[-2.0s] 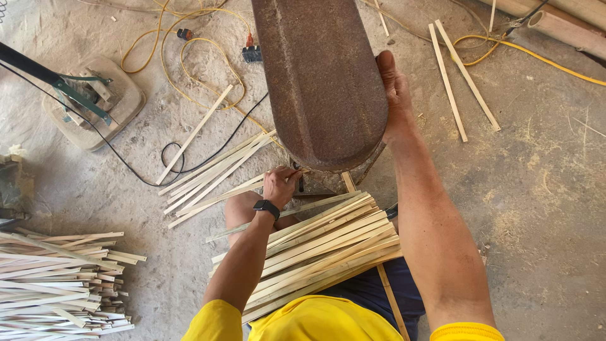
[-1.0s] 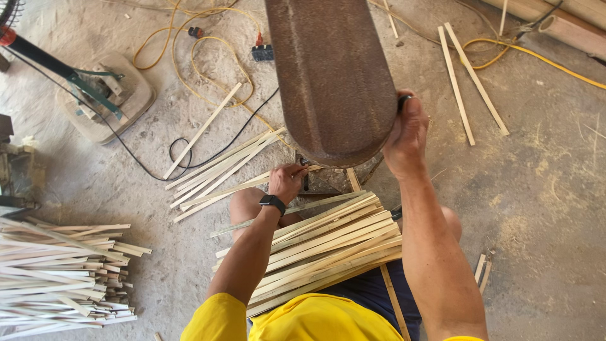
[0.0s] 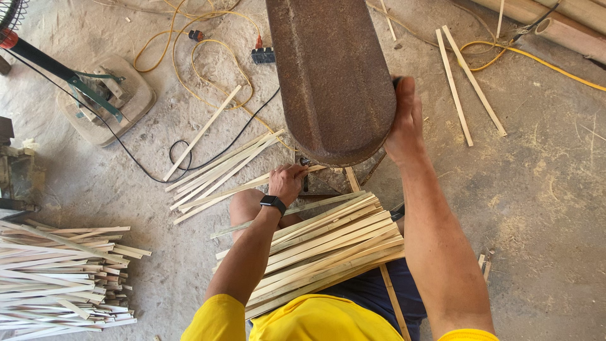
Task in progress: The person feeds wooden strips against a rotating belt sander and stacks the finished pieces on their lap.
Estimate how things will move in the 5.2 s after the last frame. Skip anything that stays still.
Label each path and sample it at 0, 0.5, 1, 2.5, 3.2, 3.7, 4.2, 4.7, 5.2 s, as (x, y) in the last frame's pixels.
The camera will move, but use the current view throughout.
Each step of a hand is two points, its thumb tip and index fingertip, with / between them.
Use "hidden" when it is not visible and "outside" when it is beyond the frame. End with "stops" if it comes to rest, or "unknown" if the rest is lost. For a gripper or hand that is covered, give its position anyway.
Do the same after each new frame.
machine lever with black knob: (397, 84) (390, 72) (389, 72) (398, 100) (400, 100) (387, 66) (388, 69) (386, 71) (396, 95)
pale bamboo strip: (251, 188) (247, 188) (240, 145) stops
greenish bamboo strip: (287, 212) (287, 212) (283, 211) (244, 185) (244, 185) (240, 150) (232, 140) stops
thin bamboo strip: hidden hidden hidden (294, 221) (294, 221) (294, 221) (257, 197) (241, 183) (241, 184)
left hand: (305, 171)/(304, 168) (293, 171)/(293, 168) (330, 194)/(332, 191) (308, 166)/(300, 168) (310, 166)/(301, 168) (297, 161)/(294, 157) (310, 178)/(311, 175) (308, 168)/(295, 166) (308, 167)/(296, 169)
right hand: (408, 89)/(373, 100) (404, 67)/(366, 73) (405, 72)/(364, 76) (407, 102)/(379, 105) (400, 101)/(381, 103) (401, 65)/(360, 75) (402, 69)/(360, 80) (398, 71)/(358, 81) (403, 101)/(373, 111)

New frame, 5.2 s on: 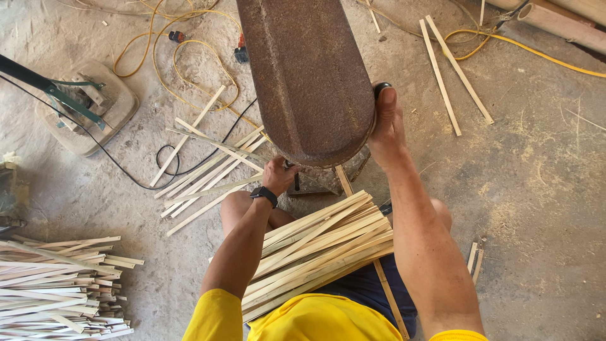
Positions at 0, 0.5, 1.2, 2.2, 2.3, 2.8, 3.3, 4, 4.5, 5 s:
machine lever with black knob: (382, 91) (387, 120) (369, 61) (370, 62) (371, 61) (369, 65) (370, 66) (381, 86) (387, 111) (388, 124)
thin bamboo strip: (232, 187) (231, 185) (212, 172) (210, 156) stops
pale green bamboo strip: hidden hidden hidden (269, 216) (254, 201) (233, 197) (233, 186) stops
left hand: (299, 166)/(287, 169) (300, 165)/(287, 165) (276, 166)/(270, 158) (309, 179)/(311, 174) (306, 179)/(310, 172) (291, 170)/(288, 168) (297, 170)/(291, 168) (301, 167)/(290, 165) (301, 169)/(292, 166) (300, 169)/(294, 171)
right hand: (388, 97)/(360, 107) (397, 118)/(373, 117) (385, 57)/(345, 59) (386, 62)/(346, 66) (386, 61)/(346, 65) (384, 65)/(345, 70) (383, 67)/(348, 69) (391, 91)/(359, 99) (397, 113)/(373, 109) (398, 127)/(374, 115)

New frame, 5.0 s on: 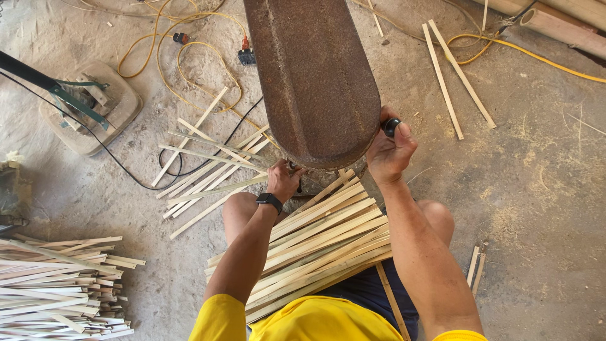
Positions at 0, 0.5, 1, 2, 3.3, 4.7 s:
machine lever with black knob: (392, 127) (366, 56) (369, 59) (367, 62) (375, 72) (366, 60)
pale green bamboo strip: (236, 186) (225, 173) (226, 145) stops
thin bamboo strip: hidden hidden (279, 220) (233, 194) (240, 189) hidden
left hand: (303, 171)/(297, 173) (282, 167)/(281, 164) (319, 188)/(317, 185) (298, 170)/(289, 173) (297, 169)/(289, 170) (296, 172)/(294, 167)
right hand: (402, 130)/(378, 118) (379, 48)/(341, 69) (380, 54)/(342, 70) (378, 58)/(343, 75) (384, 76)/(364, 79) (378, 59)/(342, 71)

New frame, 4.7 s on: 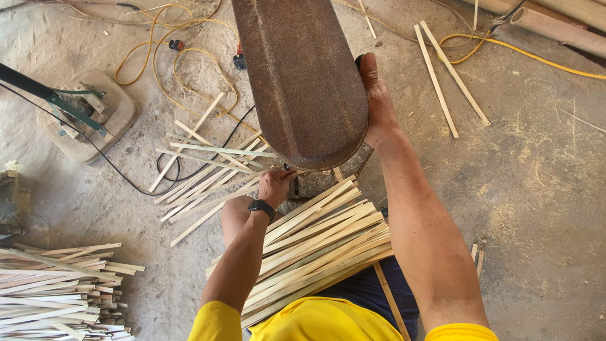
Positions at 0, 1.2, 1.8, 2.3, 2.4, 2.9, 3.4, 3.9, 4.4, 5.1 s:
machine lever with black knob: (360, 63) (384, 123) (367, 71) (362, 64) (362, 65) (363, 67) (366, 70) (370, 80) (378, 98) (384, 118)
pale bamboo strip: (235, 192) (237, 192) (238, 193) (224, 206) stops
thin bamboo strip: hidden hidden hidden (284, 218) (284, 222) (240, 199) (239, 194) (238, 192) (237, 192) (234, 189)
left hand: (294, 174)/(293, 170) (294, 173)/(293, 171) (294, 174)/(292, 172) (315, 193)/(316, 189) (318, 196)/(318, 193) (288, 176)/(287, 173) (290, 174)/(289, 173) (290, 173)/(289, 174) (291, 172)/(290, 173) (289, 171)/(284, 181)
right hand: (371, 62)/(336, 74) (394, 128)/(369, 117) (373, 75)/(361, 76) (377, 61)/(341, 64) (375, 61)/(341, 65) (377, 65)/(342, 66) (381, 70)/(344, 68) (384, 81)/(343, 82) (388, 102)/(357, 103) (393, 123)/(370, 114)

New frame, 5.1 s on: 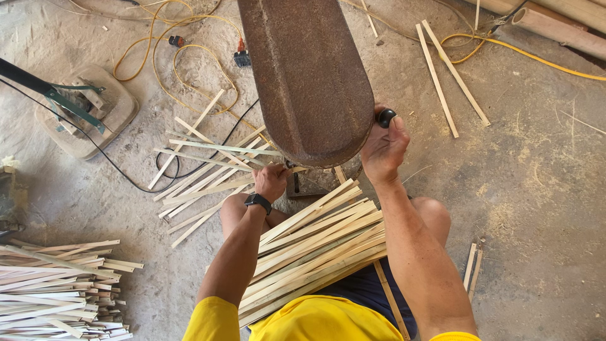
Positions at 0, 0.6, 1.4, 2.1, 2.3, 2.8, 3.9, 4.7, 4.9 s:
machine lever with black knob: (386, 117) (378, 84) (363, 54) (362, 54) (361, 56) (361, 58) (387, 126) (370, 75) (369, 76)
thin bamboo strip: (234, 187) (239, 187) (221, 189) (221, 189) (221, 189) (221, 189) (221, 189) hidden hidden
pale bamboo strip: hidden hidden (282, 225) (236, 201) (228, 192) (230, 192) (229, 191) (228, 188) (224, 190)
left hand: (290, 169)/(284, 179) (290, 170)/(290, 171) (328, 199)/(325, 196) (297, 177)/(295, 172) (298, 170)/(293, 167) (299, 171)/(293, 161) (303, 169)/(292, 167) (287, 168)/(279, 162) (327, 193)/(325, 191)
right hand: (395, 122)/(372, 113) (385, 86)/(370, 85) (370, 51)/(349, 52) (371, 54)/(352, 51) (370, 55)/(351, 53) (372, 58)/(351, 55) (398, 120)/(380, 123) (386, 64)/(359, 88) (385, 64)/(358, 87)

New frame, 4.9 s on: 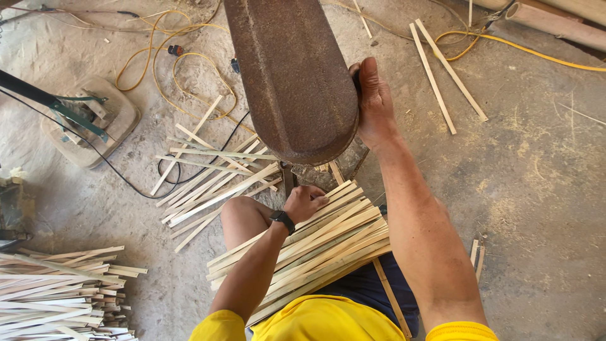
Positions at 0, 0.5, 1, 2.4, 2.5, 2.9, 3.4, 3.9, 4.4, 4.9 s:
machine lever with black knob: (357, 78) (358, 79) (360, 79) (366, 102) (370, 106) (375, 121) (360, 80) (347, 57) (347, 58) (345, 61)
thin bamboo strip: (280, 223) (239, 199) (232, 194) (234, 195) (235, 194) (236, 195) (237, 195) (225, 201) stops
pale bamboo strip: hidden hidden hidden hidden hidden hidden hidden hidden (278, 211) (237, 198)
left hand: (325, 195)/(323, 193) (294, 177)/(295, 173) (293, 173)/(294, 171) (295, 173)/(295, 170) (295, 173)/(294, 170) (294, 172)/(295, 169) (294, 172)/(295, 168) (288, 182)/(280, 170) (307, 189)/(310, 182) (287, 174)/(283, 174)
right hand: (372, 65)/(348, 89) (372, 68)/(349, 88) (372, 67)/(350, 87) (385, 95)/(359, 100) (385, 98)/(361, 102) (385, 115)/(369, 119) (375, 71)/(353, 75) (359, 45)/(330, 61) (357, 50)/(342, 58) (357, 55)/(329, 70)

